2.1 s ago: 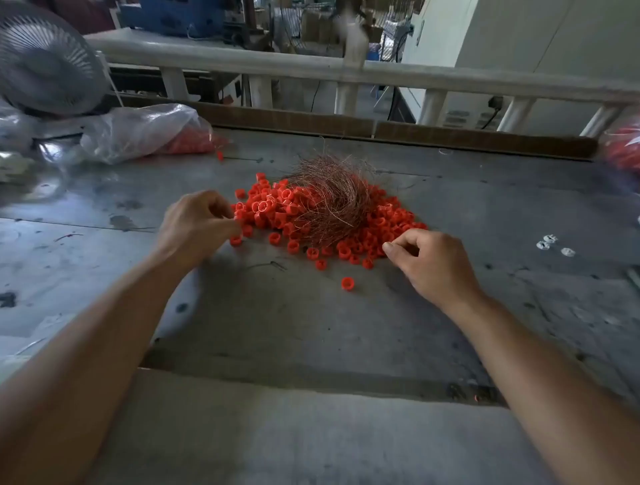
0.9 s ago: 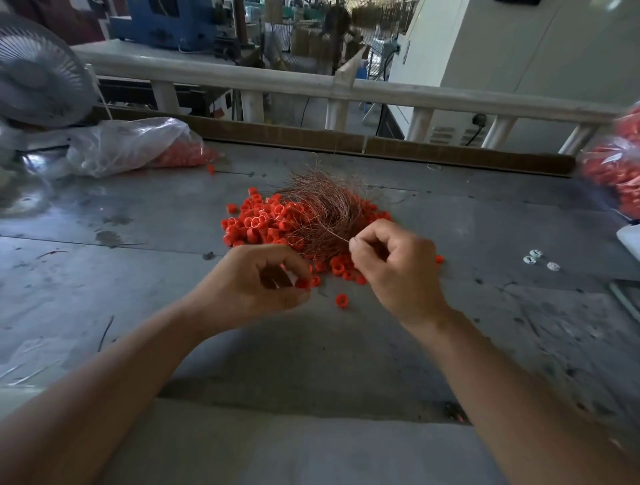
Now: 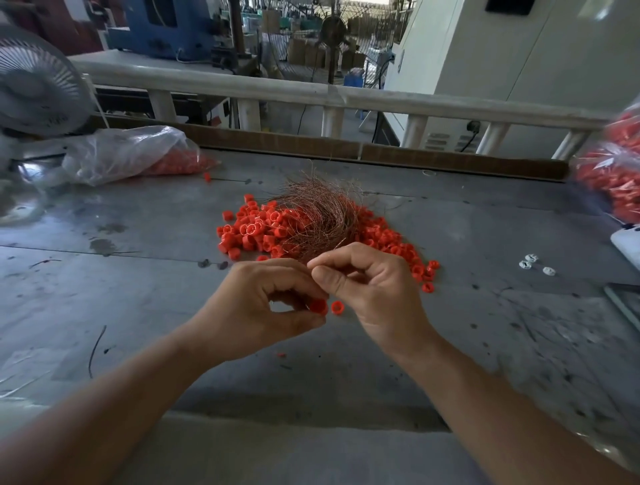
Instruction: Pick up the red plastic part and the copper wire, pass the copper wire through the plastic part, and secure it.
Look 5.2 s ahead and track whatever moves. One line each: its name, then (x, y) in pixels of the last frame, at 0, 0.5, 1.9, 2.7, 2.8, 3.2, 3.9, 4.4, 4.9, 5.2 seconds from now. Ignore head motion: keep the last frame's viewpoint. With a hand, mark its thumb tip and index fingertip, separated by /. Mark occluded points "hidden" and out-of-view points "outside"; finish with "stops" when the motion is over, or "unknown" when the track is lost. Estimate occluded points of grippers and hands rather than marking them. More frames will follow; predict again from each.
red plastic cap: (317, 306) (306, 263) (305, 269) (314, 264) (314, 265) (311, 264) (321, 279) (318, 278) stops
thin copper wire: (336, 260) (340, 247) (318, 275) (329, 268) (328, 268) hidden hidden (341, 332) (339, 333) (334, 331)
small red plastic insert: (338, 307) (338, 307) (338, 307) (338, 307) (338, 307) (338, 307) (345, 283) (339, 271) (339, 268) (327, 268)
left hand: (326, 319)/(336, 297) (308, 286)/(322, 250) (318, 295)/(316, 267) (302, 279)/(321, 257) (301, 279)/(322, 253) (302, 279)/(323, 254) (311, 292)/(332, 271) (308, 290)/(331, 271) (308, 292)/(331, 270) (309, 289)/(324, 271)
right hand: (307, 271)/(305, 267) (352, 242)/(352, 226) (316, 277)/(320, 284) (324, 272)/(327, 278) (323, 272)/(325, 277) (326, 289)/(339, 273) (337, 274)/(338, 273) (340, 274)/(334, 261) (330, 276)/(331, 256) (318, 281)/(316, 256)

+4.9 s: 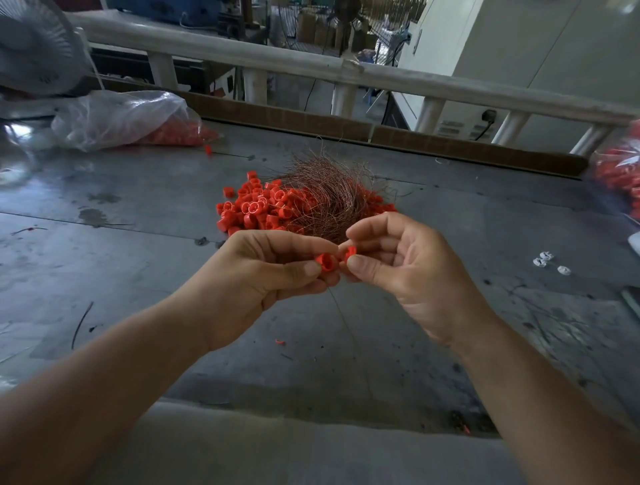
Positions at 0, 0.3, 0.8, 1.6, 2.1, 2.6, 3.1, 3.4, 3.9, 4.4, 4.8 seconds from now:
red plastic cap: (326, 262) (322, 261) (321, 262) (326, 263) (326, 270) (334, 271) (335, 274) (316, 261) (289, 335) (270, 387) (270, 387)
thin copper wire: (348, 325) (341, 322) (336, 322) (336, 324) (336, 329) hidden hidden hidden (326, 295) (324, 358) (343, 362)
small red plastic insert: (350, 254) (338, 253) (328, 262) (331, 263) (329, 270) (326, 267) (322, 263) (319, 261) hidden hidden hidden
left hand: (316, 278)/(343, 255) (317, 275)/(335, 256) (319, 277)/(333, 254) (322, 281)/(341, 259) (319, 286)/(341, 264) (341, 271)/(346, 234) (355, 291)/(349, 214) (323, 247)/(340, 210) (301, 318)/(300, 286) (307, 349)/(299, 331) (268, 245)/(264, 226)
right hand: (339, 263)/(342, 241) (327, 267)/(327, 239) (318, 275)/(318, 246) (321, 273)/(324, 240) (321, 280)/(322, 253) (312, 278)/(311, 272) (308, 281)/(315, 281) (303, 290)/(306, 233) (340, 295)/(354, 303) (328, 369)/(347, 361) (333, 314)/(353, 318)

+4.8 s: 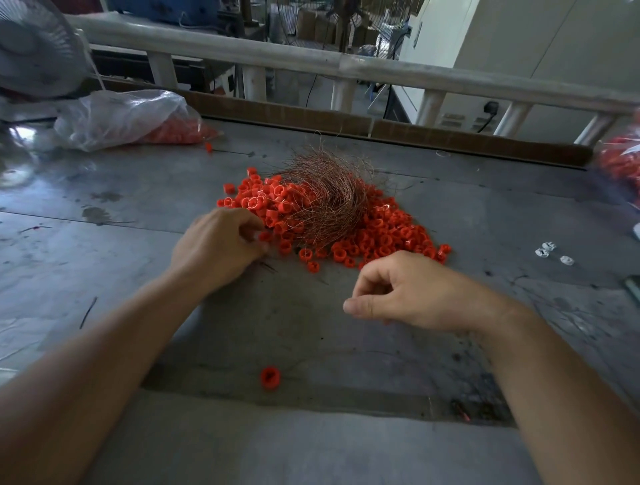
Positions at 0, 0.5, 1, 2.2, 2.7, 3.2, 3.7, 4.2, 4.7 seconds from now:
red plastic cap: (264, 238) (294, 237) (314, 257) (334, 275) (319, 243) (322, 244) (315, 244) (325, 243) (325, 242)
thin copper wire: hidden hidden hidden (325, 239) (353, 223) (335, 241) (330, 250) (372, 328) (369, 334)
left hand: (268, 240)/(264, 221) (295, 249)/(300, 234) (317, 270)/(324, 256) (348, 294)/(347, 272) (319, 268)/(340, 234) (337, 279)/(338, 246) (322, 273)/(329, 242) (328, 266)/(334, 237) (310, 258)/(332, 233)
right hand: (332, 306)/(353, 310) (354, 247)/(354, 238) (351, 234)/(353, 207) (322, 249)/(317, 245) (374, 201)/(371, 203) (339, 241)/(332, 241) (330, 248)/(324, 253) stops

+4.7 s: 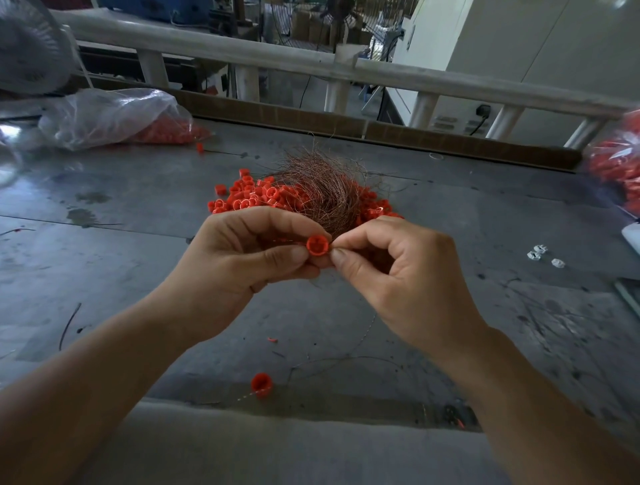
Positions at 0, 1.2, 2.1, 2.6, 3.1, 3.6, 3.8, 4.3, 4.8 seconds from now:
red plastic cap: (317, 245) (302, 227) (312, 242) (313, 245) (320, 256) (319, 254) (317, 255) (317, 260) (319, 266)
thin copper wire: (362, 338) (324, 319) (331, 323) (329, 324) (320, 329) (313, 326) (309, 323) (301, 325) (315, 337)
small red plastic insert: hidden hidden (376, 258) (364, 237) (349, 238) (336, 242) (329, 251) (324, 260) (324, 266)
left hand: (302, 261)/(325, 235) (291, 246)/(309, 223) (302, 259)/(321, 237) (306, 260)/(323, 238) (311, 273)/(333, 251) (309, 272)/(333, 248) (311, 272)/(335, 246) (313, 274)/(335, 248) (312, 286)/(337, 258)
right hand: (327, 252)/(319, 254) (369, 257)/(365, 256) (368, 232)/(365, 254) (362, 235)/(347, 229) (340, 240)/(339, 228) (330, 259)/(329, 231) (314, 268)/(318, 237) (313, 270)/(315, 230) (312, 277)/(315, 248)

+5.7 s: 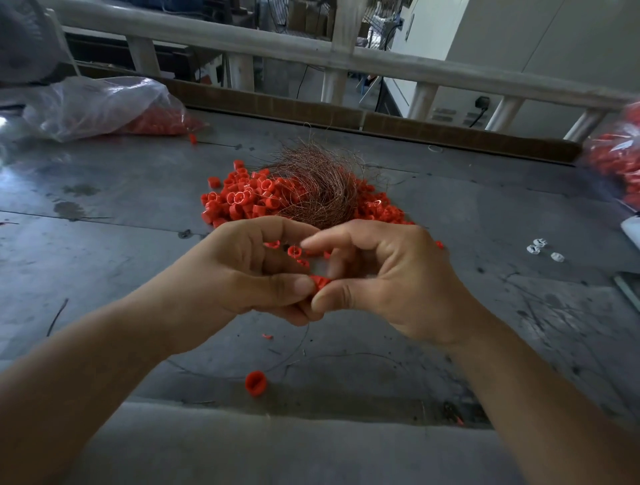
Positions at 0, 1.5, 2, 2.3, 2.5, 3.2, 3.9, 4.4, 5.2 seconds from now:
red plastic cap: (318, 283) (326, 260) hidden hidden hidden hidden (270, 371) stops
thin copper wire: (300, 345) (315, 334) (307, 351) (152, 312) (310, 336) (319, 274) (314, 339) (336, 341) (336, 341)
small red plastic insert: (323, 283) (330, 260) hidden hidden hidden hidden hidden hidden hidden
left hand: (326, 309)/(339, 254) (316, 267)/(318, 177) (336, 272)/(339, 186) (331, 241)/(355, 236) (305, 274)/(347, 230) (290, 284)/(295, 263) (295, 361)/(285, 342) (225, 218)/(249, 172) (237, 225)/(246, 186)
right hand: (306, 305)/(296, 252) (301, 282)/(300, 238) (291, 254)/(304, 274) (281, 275)/(300, 284) (280, 306)/(294, 251) (340, 250)/(348, 261) (317, 351)/(326, 341) (318, 310)/(327, 310) (343, 258)/(355, 266)

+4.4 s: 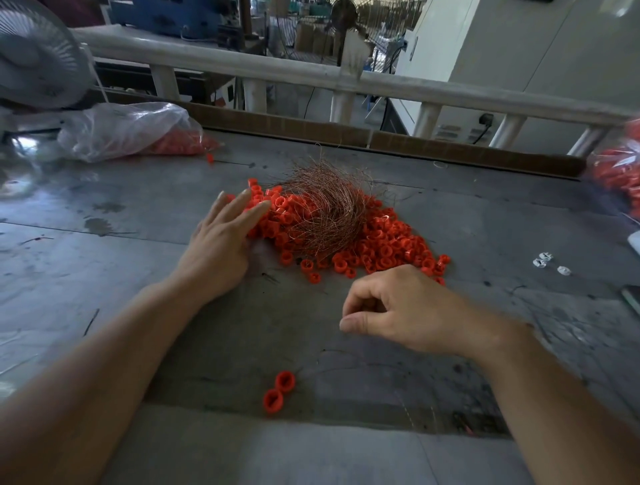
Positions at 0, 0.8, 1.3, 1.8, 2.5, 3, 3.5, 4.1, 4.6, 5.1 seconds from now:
red plastic cap: hidden hidden (290, 265) (304, 266) (326, 280) (323, 279) (322, 280) (310, 259) (327, 253) (331, 250)
thin copper wire: hidden hidden hidden hidden hidden hidden hidden (373, 225) (341, 249) (344, 245)
left hand: (241, 235)/(263, 191) (253, 241)/(261, 205) (297, 273)/(305, 261) (316, 275)/(317, 262) (322, 297)/(335, 280) (328, 286)/(339, 273) (331, 285)/(336, 272) (318, 273)/(331, 259) (341, 283)/(347, 243) (339, 278)/(346, 242)
right hand: (330, 323)/(338, 323) (353, 272)/(364, 280) (335, 267)/(332, 220) (349, 247)/(345, 232) (339, 251)/(327, 246) (364, 228)/(354, 212) (363, 236)/(358, 221) (384, 219)/(382, 227) (343, 241)/(349, 254) (350, 234)/(350, 249)

